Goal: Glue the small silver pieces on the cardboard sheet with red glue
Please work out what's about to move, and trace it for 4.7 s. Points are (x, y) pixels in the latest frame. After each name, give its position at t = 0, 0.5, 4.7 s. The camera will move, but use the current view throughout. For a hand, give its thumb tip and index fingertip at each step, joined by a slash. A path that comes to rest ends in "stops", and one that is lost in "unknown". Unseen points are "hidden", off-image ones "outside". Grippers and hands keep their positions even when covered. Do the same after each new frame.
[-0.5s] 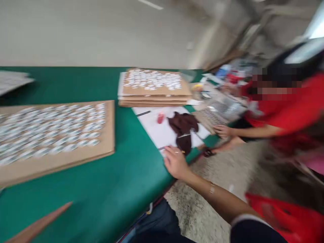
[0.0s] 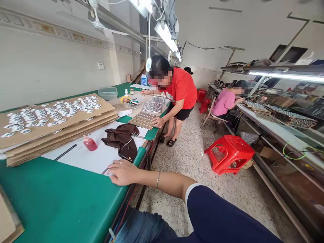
cardboard sheet with rows of silver pieces: (7, 219) (7, 219) outside
right hand: (110, 177)/(109, 173) (113, 186)/(109, 182) outside

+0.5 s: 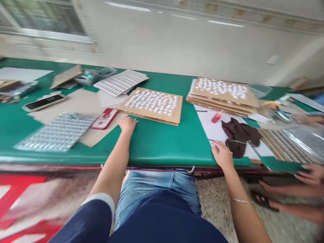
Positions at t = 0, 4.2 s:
metal tweezers: (135, 120) (113, 132)
left hand: (136, 122)/(131, 120) (127, 93)/(127, 95)
right hand: (214, 146)/(212, 142) (182, 95)/(182, 97)

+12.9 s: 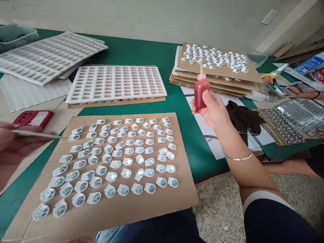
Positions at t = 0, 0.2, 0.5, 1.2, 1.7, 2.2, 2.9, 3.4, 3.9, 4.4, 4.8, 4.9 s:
red glue squeeze bottle: (201, 91) (195, 71) (184, 87) (173, 104) (186, 93) (196, 90) (196, 94) (193, 96) (174, 98) (171, 102) stops
metal tweezers: hidden (115, 98) (152, 96) (149, 110) (145, 113) (156, 114) (158, 113) (160, 116) (163, 123) stops
right hand: (204, 90)/(194, 93) (206, 66)/(190, 74) (189, 84)/(181, 90) (176, 98)/(171, 103) (194, 88)/(186, 93) (209, 81)/(195, 89) (208, 82)/(194, 92) (197, 84)/(189, 93) (166, 95)/(171, 101) (163, 101)/(170, 107) stops

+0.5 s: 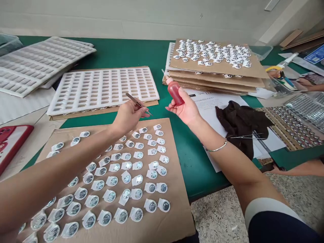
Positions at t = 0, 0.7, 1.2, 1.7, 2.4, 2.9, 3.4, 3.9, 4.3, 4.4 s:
red glue squeeze bottle: (175, 91) (164, 111) (178, 97) (189, 94) (190, 99) (186, 101) (162, 106) (160, 110) stops
metal tweezers: (138, 104) (137, 119) (131, 125) (144, 124) (148, 122) (149, 126) (154, 133) stops
left hand: (148, 109)/(145, 109) (144, 119)/(145, 120) (143, 124)/(144, 121) (154, 126)/(154, 126) (156, 125)/(155, 126) (156, 127)/(157, 129) (152, 139)/(156, 142) (156, 140)/(157, 141) stops
right hand: (181, 88)/(172, 94) (167, 104)/(162, 109) (186, 92)/(179, 98) (204, 83)/(188, 93) (203, 84)/(187, 96) (189, 87)/(182, 97) (152, 103)/(160, 109) (150, 110)/(160, 116) stops

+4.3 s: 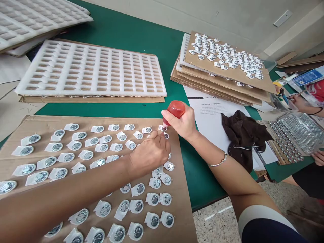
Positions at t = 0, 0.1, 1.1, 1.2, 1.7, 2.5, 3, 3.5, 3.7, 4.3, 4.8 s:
red glue squeeze bottle: (174, 111) (174, 111) (175, 112) (176, 112) (176, 112) (177, 111) (178, 110) (179, 110) (179, 110) (179, 110) (197, 121)
metal tweezers: (161, 135) (161, 135) hidden hidden hidden hidden hidden hidden (154, 150) (153, 135) (152, 126)
left hand: (163, 143)/(162, 144) (163, 143)/(162, 144) (162, 143)/(162, 144) (163, 143)/(162, 145) (163, 143)/(162, 145) (163, 142)/(162, 144) (163, 143)/(163, 144) (158, 140)/(161, 145) (158, 140)/(163, 142) (161, 131)/(164, 136) (162, 129)/(162, 131)
right hand: (163, 111)/(171, 118) (163, 111)/(171, 117) (164, 112)/(171, 117) (164, 112)/(171, 117) (164, 111)/(171, 117) (165, 110)/(172, 115) (166, 109)/(173, 113) (167, 109)/(173, 112) (168, 109)/(173, 112) (167, 113)/(174, 112) (189, 120)/(192, 116)

